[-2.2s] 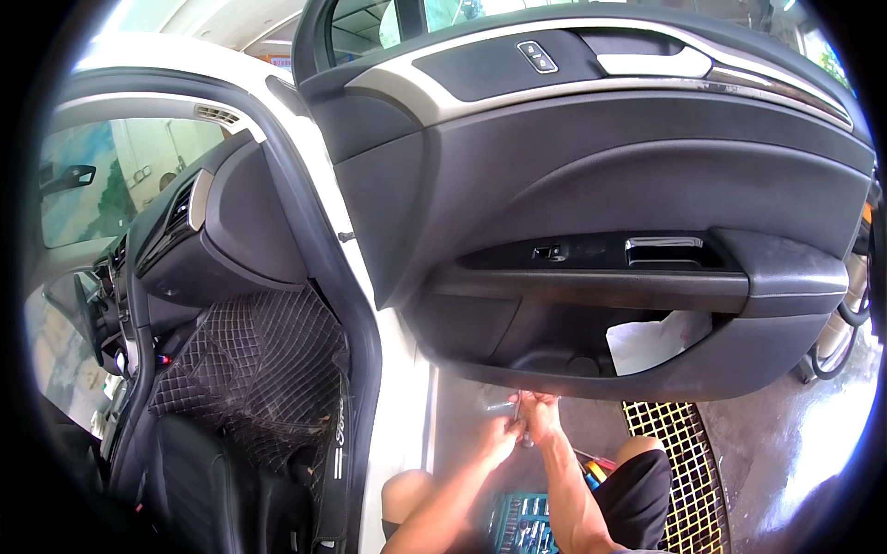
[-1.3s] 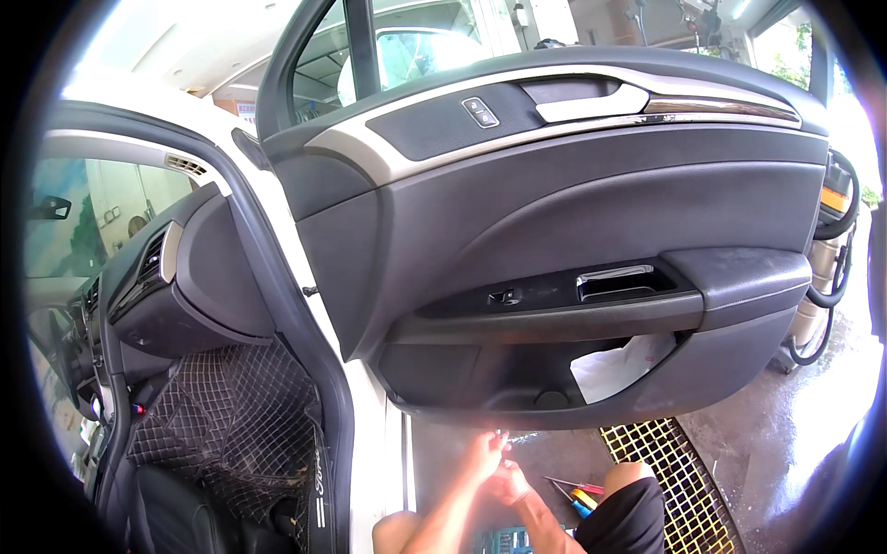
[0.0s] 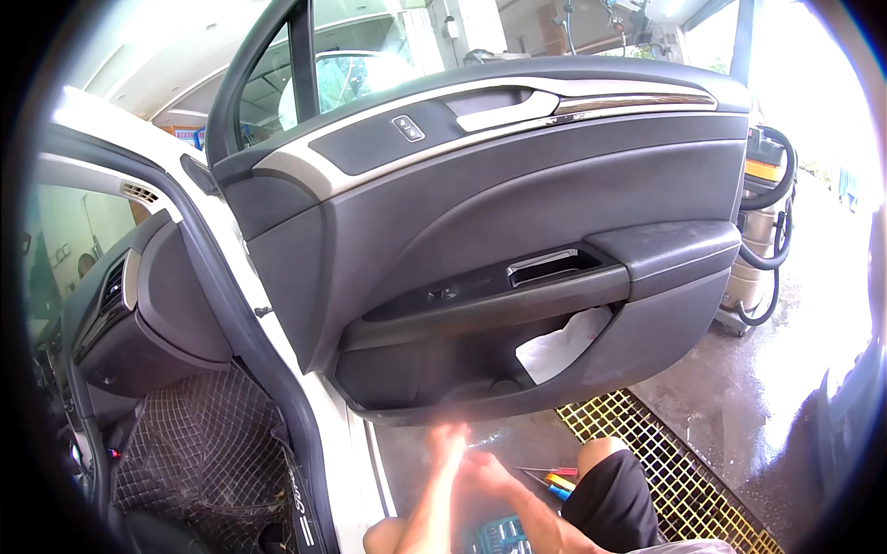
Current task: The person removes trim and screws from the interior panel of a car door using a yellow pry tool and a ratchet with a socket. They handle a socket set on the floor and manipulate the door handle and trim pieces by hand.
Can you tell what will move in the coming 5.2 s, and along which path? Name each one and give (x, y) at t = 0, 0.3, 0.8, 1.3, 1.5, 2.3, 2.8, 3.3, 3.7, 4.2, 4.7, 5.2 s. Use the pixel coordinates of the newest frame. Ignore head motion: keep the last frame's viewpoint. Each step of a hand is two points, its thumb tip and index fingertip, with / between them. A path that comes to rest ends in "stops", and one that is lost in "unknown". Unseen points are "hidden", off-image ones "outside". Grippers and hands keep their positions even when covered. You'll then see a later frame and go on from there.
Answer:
left hand: (464, 422)/(466, 424) (470, 427)/(467, 431) (466, 425)/(464, 430) (458, 425)/(461, 428) (466, 423)/(465, 427) (460, 422)/(457, 421) (462, 422)/(459, 425) (464, 420)/(459, 426) (459, 417)/(465, 425) (471, 422)/(468, 425) (478, 421)/(473, 420) (483, 418)/(476, 411)
right hand: (460, 463)/(459, 462) (462, 462)/(474, 456) (452, 471)/(466, 461) (456, 477)/(468, 472) (458, 472)/(471, 464) (458, 478)/(461, 471) (460, 472)/(468, 464) (455, 465)/(461, 460) (457, 456)/(467, 454) (464, 463)/(474, 459) (471, 472)/(482, 455) (477, 464)/(482, 455)

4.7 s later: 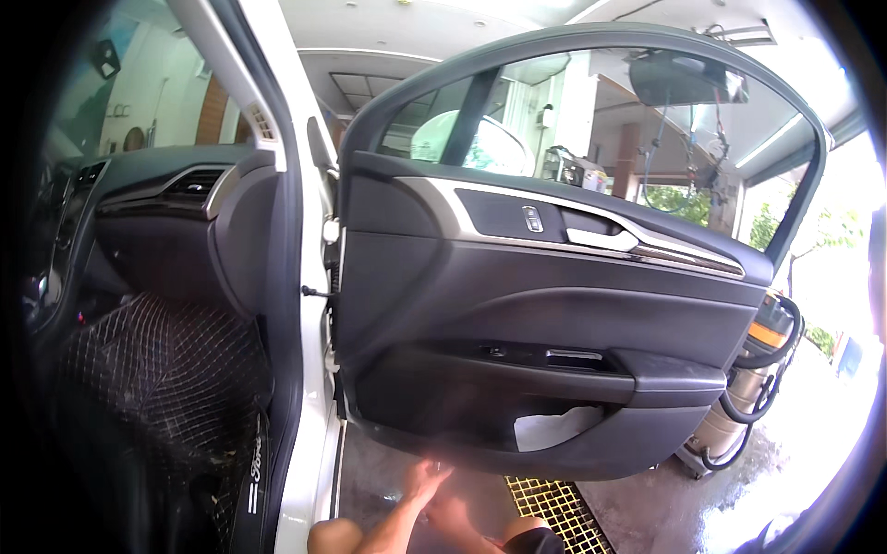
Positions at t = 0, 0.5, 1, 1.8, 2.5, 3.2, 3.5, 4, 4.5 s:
ratchet with socket extension: hidden hidden hidden hidden hidden (449, 487) (453, 497) (459, 500) (469, 506)
left hand: (446, 469)/(441, 467) (450, 468)/(444, 461) (448, 465)/(447, 463) (440, 464)/(437, 462) (440, 465)/(441, 462) (437, 461)/(437, 460) (440, 462)/(443, 461) (442, 459)/(445, 454) (442, 455)/(445, 449)
right hand: (417, 512)/(431, 501) (428, 506)/(435, 500) (429, 509)/(432, 502) (423, 498)/(430, 489) (437, 482)/(437, 487) (434, 478)/(443, 479) (445, 483)/(448, 481) (453, 488)/(456, 487) (465, 493)/(467, 493)

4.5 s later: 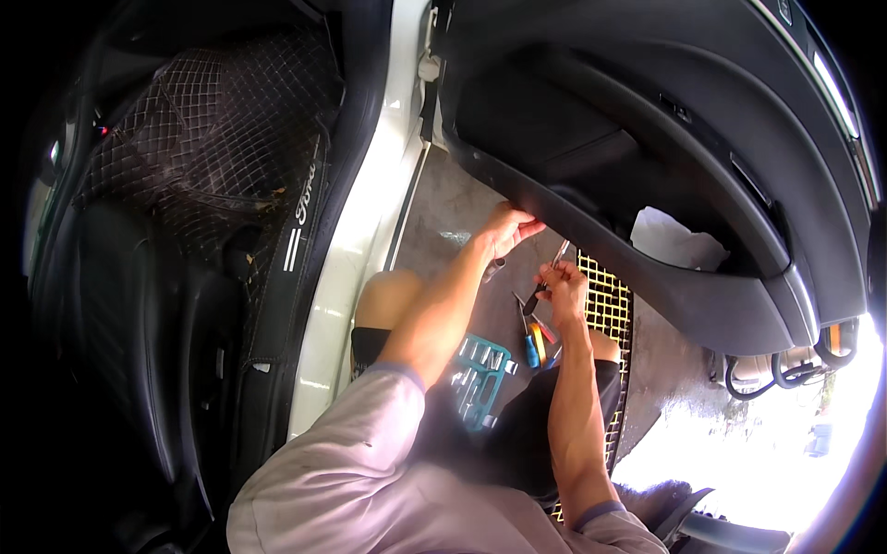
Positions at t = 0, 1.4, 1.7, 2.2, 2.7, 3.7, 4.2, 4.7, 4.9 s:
ratchet with socket extension: (542, 284) (509, 294) (472, 306) (484, 310) stops
yellow pry tool: (538, 342) (538, 342) (538, 342) (538, 342) (538, 342) (534, 328) (615, 315) (604, 356) (585, 363)
left hand: (535, 211)/(541, 205) (259, 172)/(261, 169) (287, 169)/(284, 169) (323, 188)/(301, 173) (313, 189)/(296, 173) (314, 190)/(296, 175) (349, 211)/(348, 197) (518, 334)/(512, 345) (515, 332)/(497, 341)
right hand: (544, 266)/(546, 268) (512, 284)/(514, 287) (471, 297)/(473, 299) (484, 319)/(483, 318) (499, 318)/(501, 311) (518, 328)/(522, 323) (610, 304)/(608, 305) (586, 356)/(575, 357) (580, 374)/(587, 376)

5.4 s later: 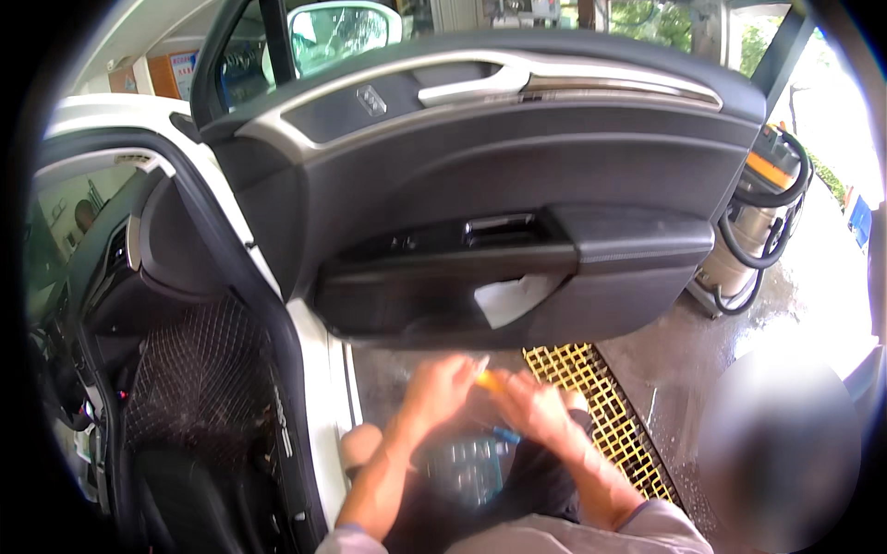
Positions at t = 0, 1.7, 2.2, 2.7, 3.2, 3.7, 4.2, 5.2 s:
yellow pry tool: (488, 379) (513, 364) (486, 397) (474, 407) stops
green-handled flat screwdriver: (501, 418) (501, 418) (505, 425) (507, 429) (528, 386) (592, 214) (594, 188) (616, 173)
silver interior door handle: (474, 87) (474, 87) (474, 87) (474, 87) (474, 87) (473, 88) (479, 91) (513, 106)
left hand: (481, 367)/(469, 371) (515, 226)/(489, 236) unknown
right hand: (499, 396)/(499, 373) (526, 372)/(532, 362) (489, 405)/(489, 404) (508, 434)/(511, 431) (486, 418)/(484, 412) (592, 228)/(595, 209) (600, 193)/(598, 180) (628, 180)/(624, 175)

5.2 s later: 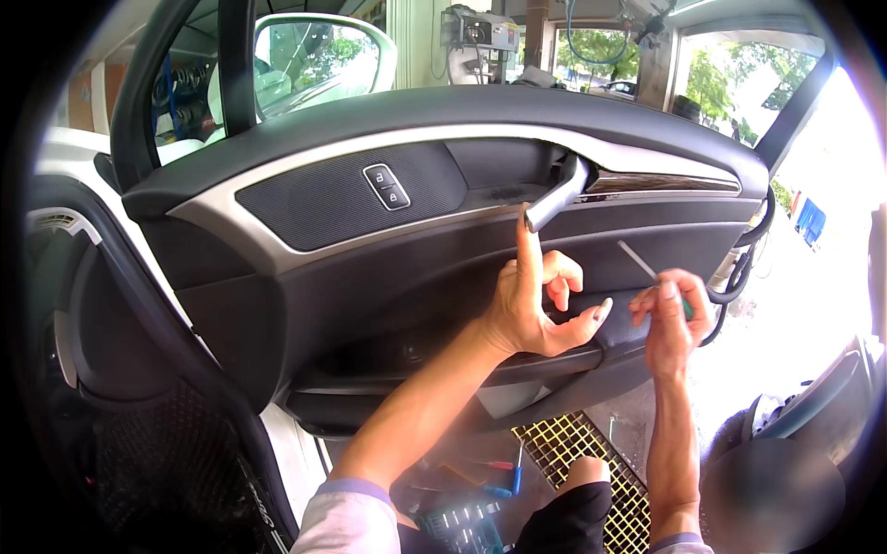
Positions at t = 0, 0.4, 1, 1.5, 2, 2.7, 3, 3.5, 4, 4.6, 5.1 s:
green-handled flat screwdriver: (661, 281) (636, 176) (599, 153) (600, 153) (589, 153) (592, 157) (585, 158) (574, 153) (566, 157) stops
silver interior door handle: (557, 197) (564, 203) (590, 208) (586, 220) (583, 209) (572, 200) (566, 200) (563, 201) (565, 202) (558, 205) (556, 208)
left hand: (597, 308)/(514, 201) (596, 315)/(524, 201) (598, 327)/(549, 210) (595, 331)/(525, 209) (594, 329)/(527, 203) (589, 325)/(520, 204) (585, 323)/(514, 204) (586, 324)/(514, 203) (587, 324)/(514, 204) (585, 321)/(508, 203) (584, 321)/(506, 205)
right hand: (666, 284)/(659, 275) (646, 187)/(643, 176) (621, 160)/(639, 168) (619, 157)/(638, 165) (617, 148)/(647, 155) (618, 150)/(650, 163) (610, 153)/(633, 148) (605, 129)/(636, 141) (588, 152)/(622, 154) (579, 154)/(613, 152) (598, 158)/(615, 154)

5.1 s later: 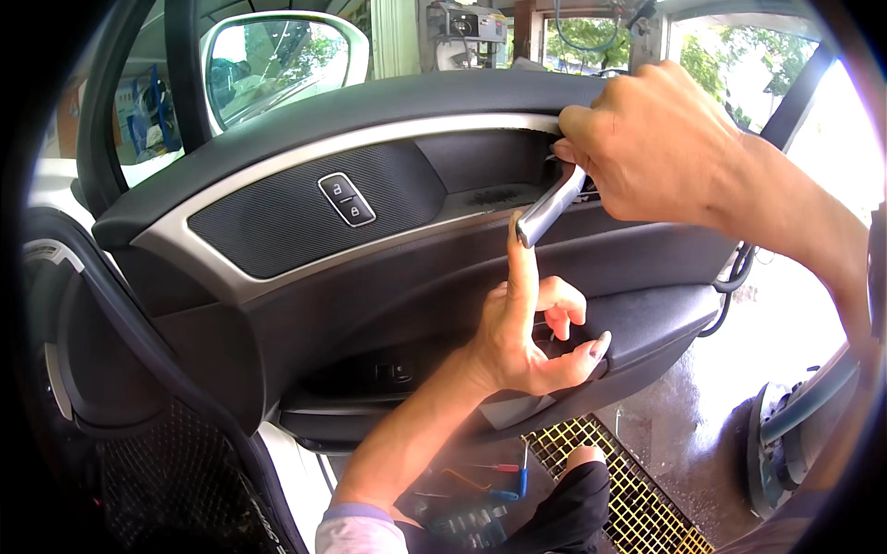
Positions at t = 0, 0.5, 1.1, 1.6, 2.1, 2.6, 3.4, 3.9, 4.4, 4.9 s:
green-handled flat screwdriver: (557, 157) (553, 154) (560, 157) (574, 139) (439, 183) (437, 171) (453, 183) (472, 158) (464, 176) (459, 168)
silver interior door handle: (552, 206) (548, 205) (561, 201) (539, 188) (547, 189) (566, 187) (576, 188) (584, 182) (579, 178) (597, 162)
left hand: (586, 334)/(492, 210) (584, 330)/(492, 211) (588, 325)/(507, 205) (586, 312)/(485, 202) (596, 306)/(576, 306) (598, 304)/(583, 305) (597, 305)/(579, 263) (600, 302)/(538, 196) (598, 306)/(585, 295) (608, 305)/(592, 299)
right hand: (597, 150)/(616, 144) (567, 143)/(606, 140) (578, 142)/(620, 141) (657, 216)/(629, 174) (457, 249)/(467, 243) (447, 251)/(457, 235) (440, 212)/(460, 183) (441, 173)/(492, 140) (458, 210)/(470, 189) (459, 191)/(478, 202)

